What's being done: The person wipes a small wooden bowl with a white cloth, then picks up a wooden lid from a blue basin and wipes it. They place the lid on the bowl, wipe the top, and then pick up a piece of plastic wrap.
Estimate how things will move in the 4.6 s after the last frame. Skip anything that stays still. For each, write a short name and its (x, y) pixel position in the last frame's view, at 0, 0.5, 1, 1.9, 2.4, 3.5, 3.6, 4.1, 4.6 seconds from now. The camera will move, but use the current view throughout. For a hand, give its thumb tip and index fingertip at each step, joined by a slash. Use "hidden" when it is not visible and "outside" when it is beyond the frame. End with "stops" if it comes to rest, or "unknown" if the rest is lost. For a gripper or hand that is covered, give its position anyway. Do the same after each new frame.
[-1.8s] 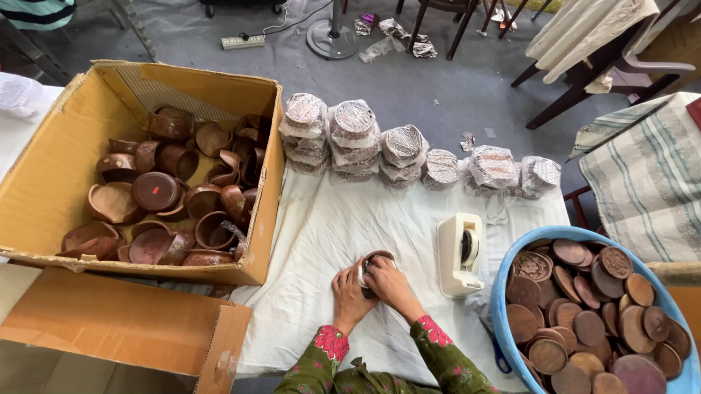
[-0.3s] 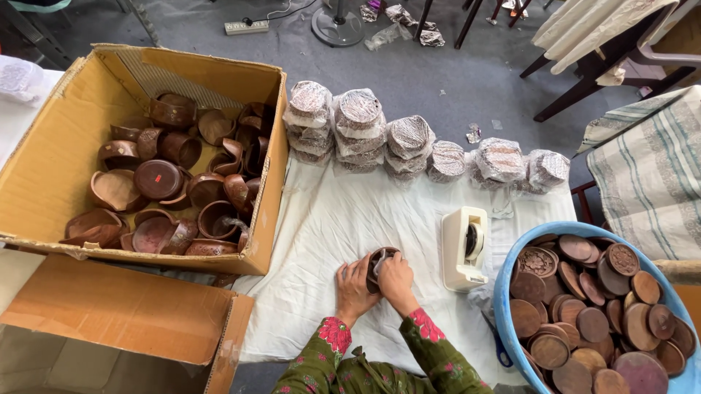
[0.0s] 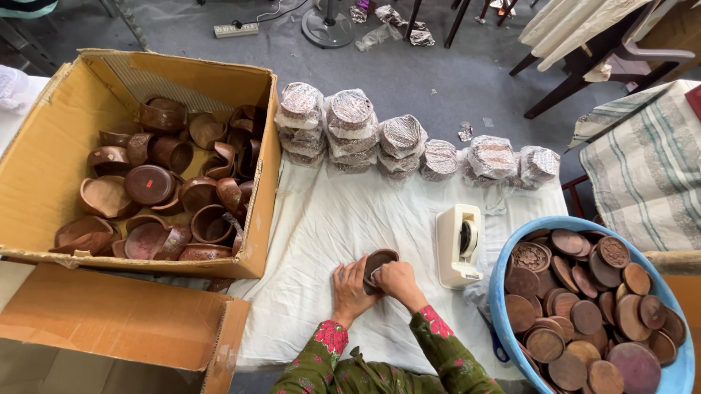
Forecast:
small wooden bowl: (380, 269) (384, 271) (387, 282) (376, 277) (378, 275) (365, 269) (365, 271) (352, 273) (345, 271)
white cloth: (376, 276) (373, 278) (399, 255) (391, 263) (391, 259) (377, 258) (380, 263) (350, 253) (347, 277)
left hand: (386, 290)/(364, 254) (383, 292)/(368, 254) (382, 265)/(374, 277) (357, 260)/(366, 265) (360, 247)/(361, 246) (351, 257)/(357, 258) (348, 258)/(355, 259) (338, 258)/(354, 261) (327, 259)/(351, 257)
right hand: (379, 270)/(387, 278) (370, 290)/(379, 277) (410, 244)/(400, 264) (400, 254)/(384, 258) (403, 250)/(388, 257) (384, 262)/(383, 255) (384, 265)/(378, 256) (353, 250)/(352, 242) (349, 291)/(346, 267)

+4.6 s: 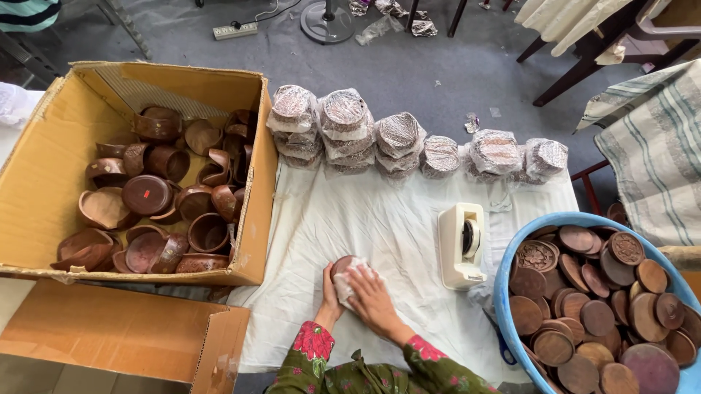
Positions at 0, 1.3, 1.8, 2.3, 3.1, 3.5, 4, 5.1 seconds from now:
small wooden bowl: (346, 276) (379, 293) (380, 283) (375, 280) (397, 276) (383, 277) stops
white cloth: (347, 282) (391, 277) (407, 265) (379, 264) (413, 267) (386, 255) (408, 267) (413, 269)
left hand: (328, 263)/(353, 260) (380, 270)/(381, 277) (357, 254)/(365, 265) (360, 253)/(371, 261) (413, 298)/(379, 251) (393, 293)/(371, 247) (392, 294)/(362, 255) (391, 293)/(368, 255)
right hand: (349, 297)/(345, 272) (394, 266)/(391, 272) (408, 253)/(402, 266) (370, 262)/(375, 265) (421, 246)/(414, 252) (391, 260)/(402, 241) (366, 260)/(372, 239) (375, 256)/(377, 244)

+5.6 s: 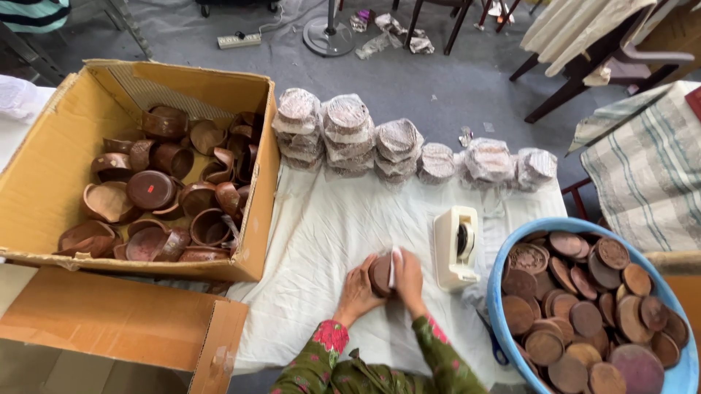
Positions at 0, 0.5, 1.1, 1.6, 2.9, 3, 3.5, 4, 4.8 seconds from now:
small wooden bowl: (380, 275) (389, 279) (381, 291) (380, 295) (381, 283) (385, 277) (386, 285) (382, 280) (382, 270)
white cloth: (394, 264) (396, 257) (372, 266) (371, 262) (390, 269) (404, 285) (402, 267) (394, 263) (403, 267)
left hand: (390, 296)/(371, 255) (403, 302)/(376, 256) (395, 305)/(391, 287) (392, 310)/(389, 292) (397, 299)/(387, 277) (405, 293)/(394, 272) (367, 269)/(372, 268) (375, 253)/(381, 263) (371, 254)/(364, 246)
right hand: (396, 252)/(398, 246) (398, 257)/(393, 254) (368, 268)/(369, 258) (369, 262)/(371, 262) (400, 259)/(385, 261) (404, 261)/(383, 263) (396, 256)/(396, 263) (388, 255)/(392, 266) (401, 255)/(395, 264)

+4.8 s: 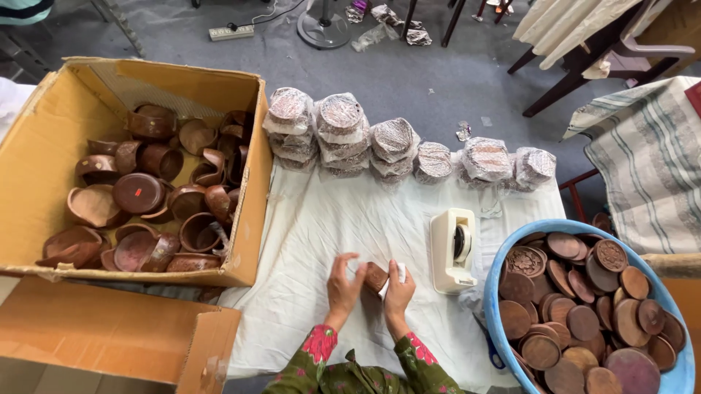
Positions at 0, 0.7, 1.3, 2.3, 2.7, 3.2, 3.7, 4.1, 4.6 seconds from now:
small wooden bowl: (375, 278) (369, 283) (367, 283) (389, 278) (384, 280) (387, 275) (381, 281) (381, 279) (390, 281)
white cloth: (396, 275) (403, 270) (373, 261) (387, 290) (402, 270) (377, 276) (377, 287) (371, 285) (381, 287)
left hand: (363, 263)/(355, 255) (350, 261)/(356, 270) (357, 256)/(362, 259) (340, 257)/(346, 261) (389, 303)/(366, 258) (383, 295)/(367, 258) (382, 295)/(364, 263) stops
right hand: (394, 263)/(388, 272) (411, 253)/(400, 257) (367, 257)/(370, 262) (389, 285)/(392, 277) (412, 262)/(417, 261) (381, 287)/(380, 272) (379, 294)/(379, 291) (366, 295)/(371, 273) (363, 295)/(391, 293)

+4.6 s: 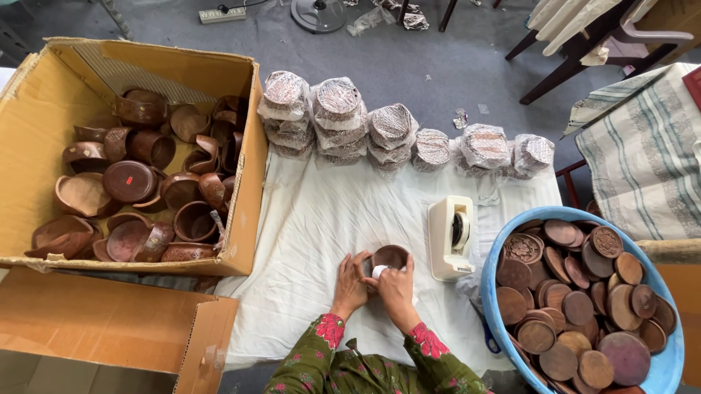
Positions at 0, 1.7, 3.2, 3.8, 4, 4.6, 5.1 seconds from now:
small wooden bowl: (390, 266) (386, 267) (375, 263) stops
white cloth: (380, 273) (371, 275) (374, 265) (368, 272) (366, 269) (368, 275) (400, 283)
right hand: (362, 280)/(390, 278) (365, 281)/(372, 273) (369, 287)/(370, 271) (356, 283)/(381, 272) (356, 281)/(375, 273) (369, 280)/(372, 272) (415, 277)/(403, 284)

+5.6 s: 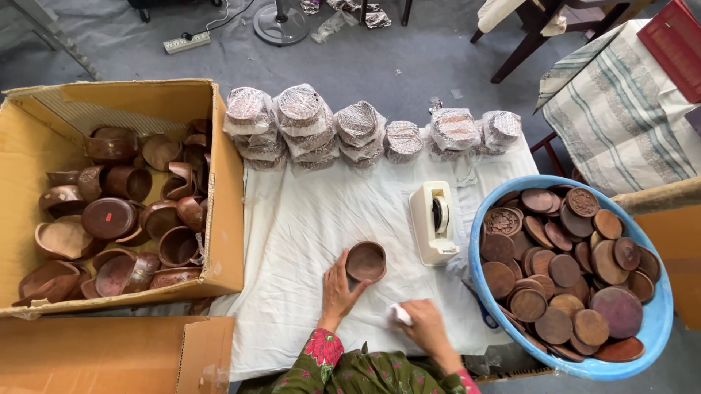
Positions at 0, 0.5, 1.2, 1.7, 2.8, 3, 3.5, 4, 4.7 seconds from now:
white cloth: (400, 315) (549, 284) (548, 276) (553, 276) (520, 307) (514, 312) (510, 254) (512, 252) (565, 258)
small dark wooden lid: (564, 269) (564, 269) hidden hidden (507, 295) (465, 315) (451, 318) (451, 308) (448, 303)
round brown wooden lid: (496, 248) (496, 248) (496, 248) (496, 248) (496, 248) (496, 248) (502, 233) (505, 232) (449, 294)
left hand: (372, 284)/(343, 249) (364, 269)/(346, 247) (365, 288)/(343, 277) (409, 308)/(399, 294) (455, 294)/(463, 280) (447, 294)/(458, 284) (434, 297)/(443, 290) (432, 288)/(442, 279) (430, 282)/(436, 276)
right hand: (396, 317)/(403, 310) (545, 269)/(570, 266) (533, 266)/(562, 257) (530, 272)/(555, 260) (503, 311)/(516, 275) (502, 307)/(508, 273) (502, 234)/(509, 220) (507, 232)/(514, 215) (552, 242)/(559, 225)

